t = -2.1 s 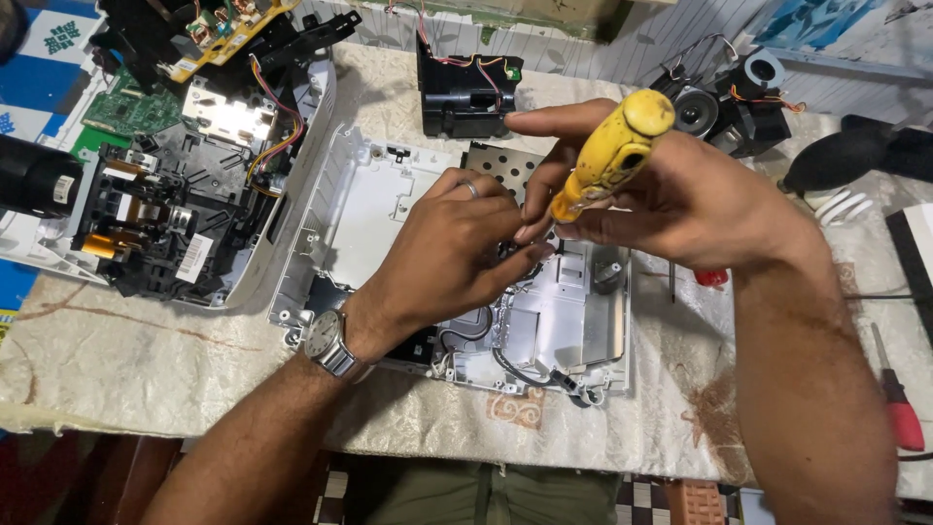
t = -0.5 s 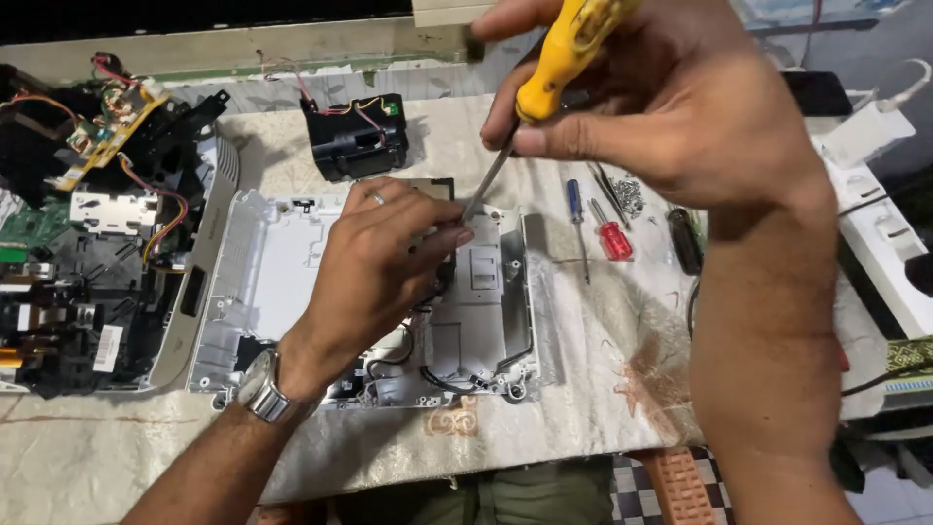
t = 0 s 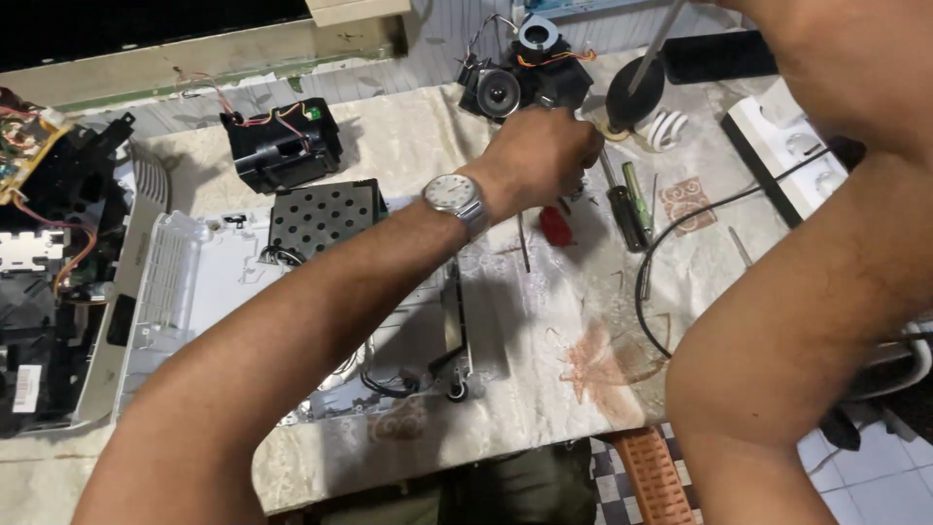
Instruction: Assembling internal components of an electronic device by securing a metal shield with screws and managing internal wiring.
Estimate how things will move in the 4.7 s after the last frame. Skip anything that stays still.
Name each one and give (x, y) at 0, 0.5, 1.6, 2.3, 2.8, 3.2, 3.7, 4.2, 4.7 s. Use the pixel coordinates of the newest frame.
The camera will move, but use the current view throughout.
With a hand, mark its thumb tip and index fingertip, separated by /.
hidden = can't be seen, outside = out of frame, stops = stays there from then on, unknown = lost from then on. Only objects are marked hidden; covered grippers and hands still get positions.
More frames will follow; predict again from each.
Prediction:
yellow-handled screwdriver: hidden hidden (272, 182) (298, 189) (237, 208) (231, 213) (220, 211) (229, 204) (203, 198)
left hand: (573, 172)/(582, 171) (462, 169)/(485, 148) (354, 267)/(342, 261) (355, 277)/(345, 263) (340, 273)/(350, 256) (346, 266)/(339, 264) (354, 259)/(325, 256) (341, 269)/(337, 252) (358, 267)/(355, 250)

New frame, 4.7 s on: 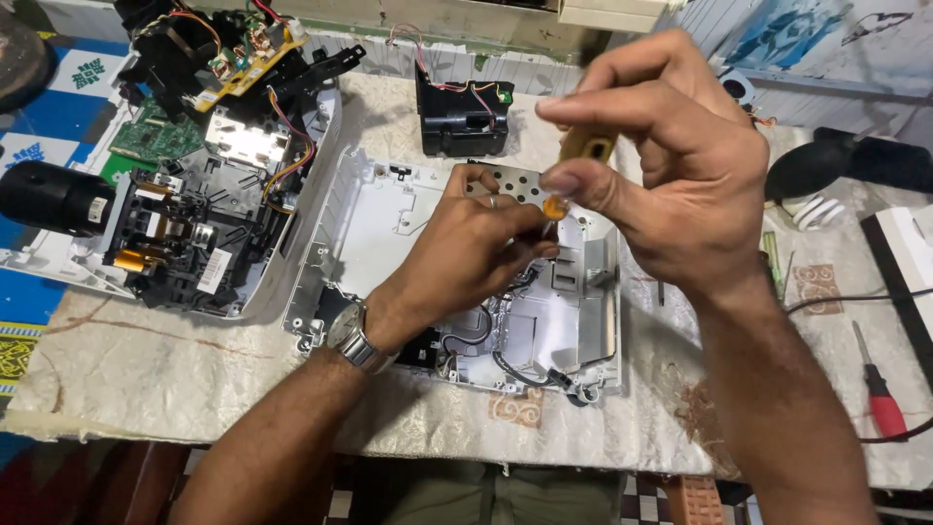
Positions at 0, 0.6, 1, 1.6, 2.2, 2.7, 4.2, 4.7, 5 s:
yellow-handled screwdriver: (574, 163) (587, 152) (616, 160) (591, 175) (592, 177) (594, 174) (873, 122) (869, 104) (868, 97)
left hand: (560, 254)/(557, 238) (558, 249)/(555, 228) (575, 252)/(562, 233) (555, 263)/(546, 243) (554, 266)/(548, 243) (556, 266)/(551, 245) (668, 234)/(671, 206) (733, 211)/(741, 203) (717, 211)/(724, 207)
right hand: (549, 176)/(559, 104) (581, 165)/(573, 73) (617, 164)/(637, 52) (583, 192)/(582, 111) (582, 193)/(584, 114) (583, 192)/(591, 109) (920, 56)/outside unknown

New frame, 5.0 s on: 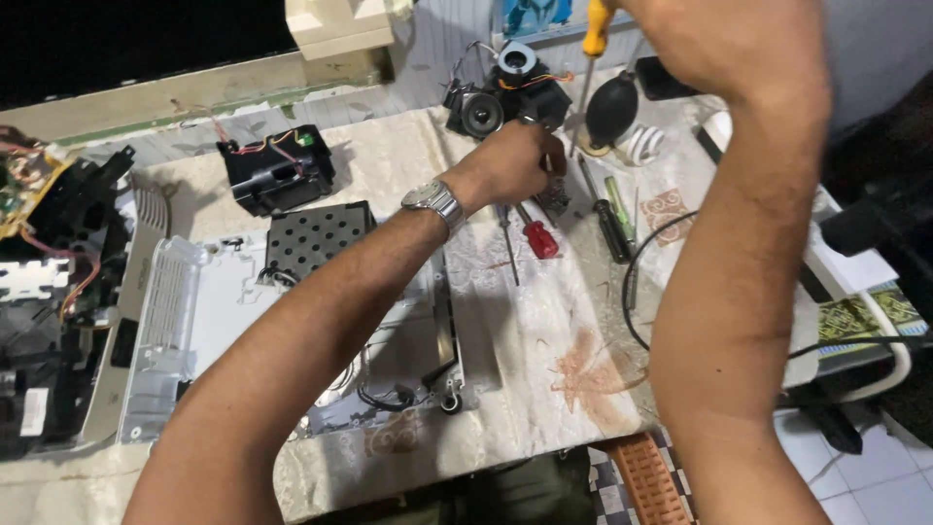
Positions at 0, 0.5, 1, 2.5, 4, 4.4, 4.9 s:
yellow-handled screwdriver: (595, 41) (482, 132) (418, 182) (488, 241) (437, 399) (431, 385) (508, 253)
white plastic casing with perforated metal shield: (289, 324) (289, 324) (289, 324) (309, 341) (370, 273) (370, 266) (334, 272)
left hand: (553, 180)/(560, 173) (279, 244)/(287, 230) (240, 483)/(244, 468) (198, 484)/(197, 411) (345, 174)/(339, 211) (337, 172)/(339, 208) (264, 221)/(303, 189)
right hand: (682, 10)/(702, 20) (429, 81)/(436, 82) (398, 207)/(401, 200) (475, 282)/(460, 237) (395, 431)/(408, 394) (397, 414)/(414, 386) (521, 147)/(532, 156)

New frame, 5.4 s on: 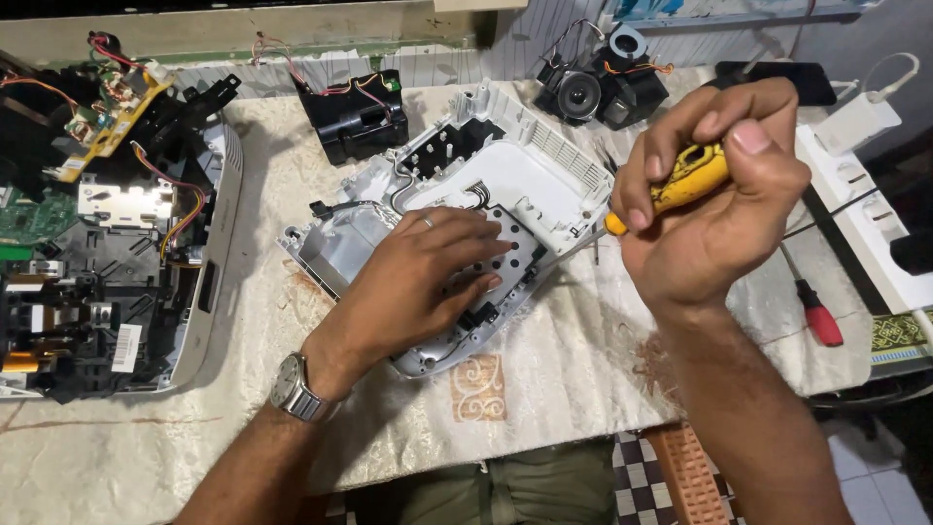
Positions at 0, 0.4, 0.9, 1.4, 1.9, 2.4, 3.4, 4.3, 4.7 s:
yellow-handled screwdriver: (663, 194) (662, 187) (663, 187) (634, 199) (609, 213) (643, 210) (604, 179) (584, 174) (602, 157)
left hand: (498, 285)/(510, 250) (498, 285)/(505, 251) (498, 283)/(503, 251) (501, 282)/(504, 256) (503, 282)/(507, 260) (513, 282)/(522, 257) (578, 256)/(559, 245) (562, 260)/(545, 247) (579, 256)/(551, 239)
right hand: (738, 139)/(713, 136) (739, 133)/(711, 131) (737, 128)/(711, 129) (678, 152)/(661, 153) (635, 175)/(601, 196) (692, 183)/(643, 177) (593, 205)/(602, 133) (555, 249)/(554, 201) (574, 234)/(588, 172)

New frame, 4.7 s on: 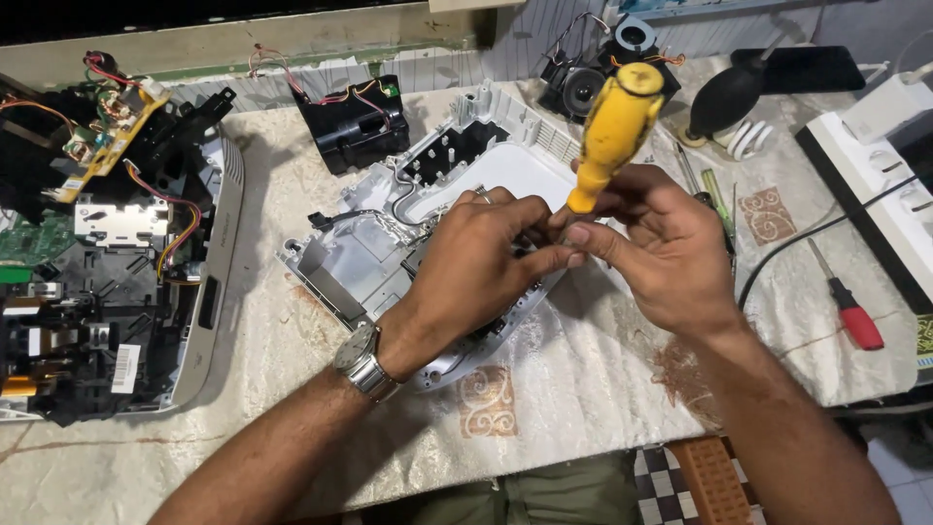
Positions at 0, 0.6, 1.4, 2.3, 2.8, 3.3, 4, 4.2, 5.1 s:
yellow-handled screwdriver: (604, 153) (764, 107) (916, 52) (638, 191) (599, 241) (577, 246) (577, 248) (577, 248) (542, 287)
left hand: (582, 260)/(553, 242) (559, 264)/(581, 239) (657, 159)/(661, 166) (555, 306)/(543, 295) (525, 323)/(517, 312) (521, 324)/(514, 309) (521, 325)/(515, 310) (522, 328)/(515, 310) (517, 329)/(506, 310)
right hand: (577, 237)/(589, 170) (692, 175)/(714, 112) (846, 91)/(903, 44) (577, 262)/(599, 171) (559, 267)/(628, 147) (537, 273)/(587, 166) (532, 280)/(589, 174) (531, 279)/(592, 172) (576, 297)/(540, 238)

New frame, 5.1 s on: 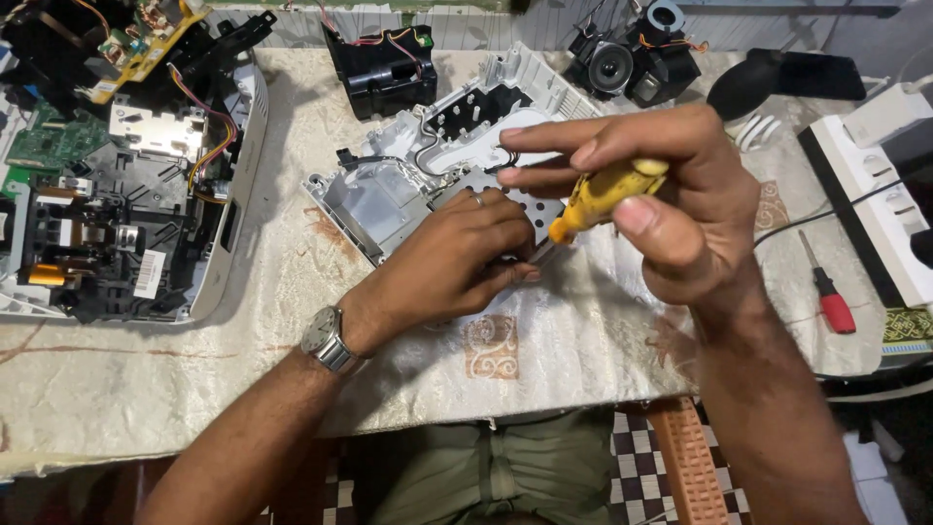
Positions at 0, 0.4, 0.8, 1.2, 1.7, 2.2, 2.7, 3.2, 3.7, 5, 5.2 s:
yellow-handled screwdriver: (590, 203) (666, 214) (635, 218) (606, 233) (616, 199) hidden outside outside (726, 132) (578, 148) (578, 148)
left hand: (535, 273)/(525, 257) (549, 267)/(553, 260) (550, 257)/(505, 258) (526, 282)/(536, 257) (542, 276)/(541, 240) (586, 266)/(585, 241) (685, 160)/(681, 169) (669, 150)/(667, 160) (516, 205)/(498, 158) (456, 195)/(451, 166) (476, 224)/(453, 157)
right hand: (623, 212)/(593, 157) (657, 201)/(616, 135) (537, 261)/(547, 211) (529, 272)/(533, 208) (547, 256)/(549, 224) (673, 186)/(692, 147) (861, 65)/(898, 51) (829, 91)/(859, 84) (654, 183)/(660, 170) (643, 167)/(643, 162) (594, 207)/(596, 181)

